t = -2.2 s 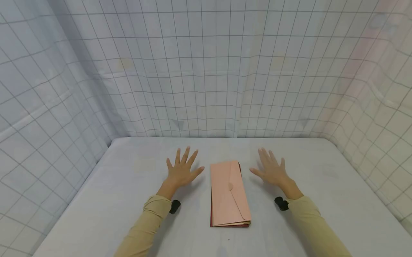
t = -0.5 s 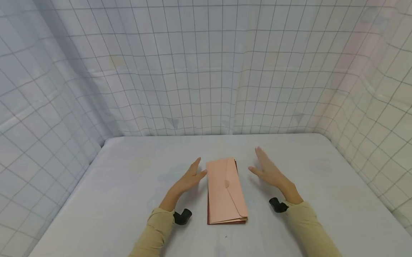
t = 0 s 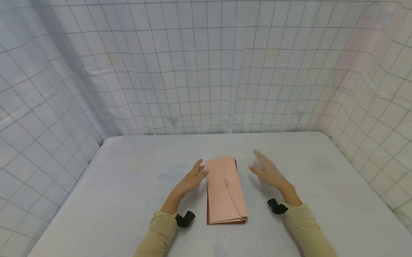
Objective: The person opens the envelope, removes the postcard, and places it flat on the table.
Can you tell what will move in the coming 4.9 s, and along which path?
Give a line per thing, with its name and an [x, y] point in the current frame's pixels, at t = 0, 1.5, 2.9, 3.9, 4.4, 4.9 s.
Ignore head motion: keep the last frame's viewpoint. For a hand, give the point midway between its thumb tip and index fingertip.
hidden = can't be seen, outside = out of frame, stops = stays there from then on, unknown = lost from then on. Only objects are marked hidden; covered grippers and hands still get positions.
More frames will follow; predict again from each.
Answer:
left hand: [198, 165] [200, 170] [201, 173] [208, 172] [211, 175] [211, 174]
right hand: [245, 158] [234, 171] [227, 174] [229, 169] stops

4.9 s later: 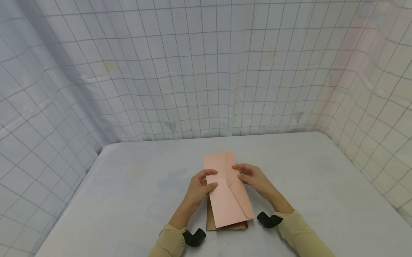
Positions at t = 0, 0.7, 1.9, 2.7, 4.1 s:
pink envelope: [227, 188] [227, 186] [224, 184] [225, 183] [223, 181]

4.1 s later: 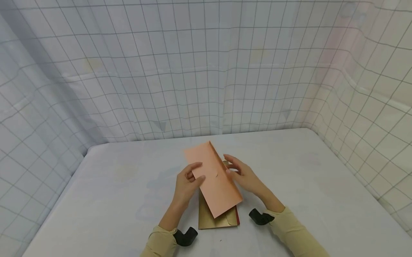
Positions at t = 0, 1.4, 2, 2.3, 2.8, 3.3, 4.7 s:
right hand: [218, 162] [231, 152] [231, 154] [230, 156] [228, 158] [226, 160] [220, 165]

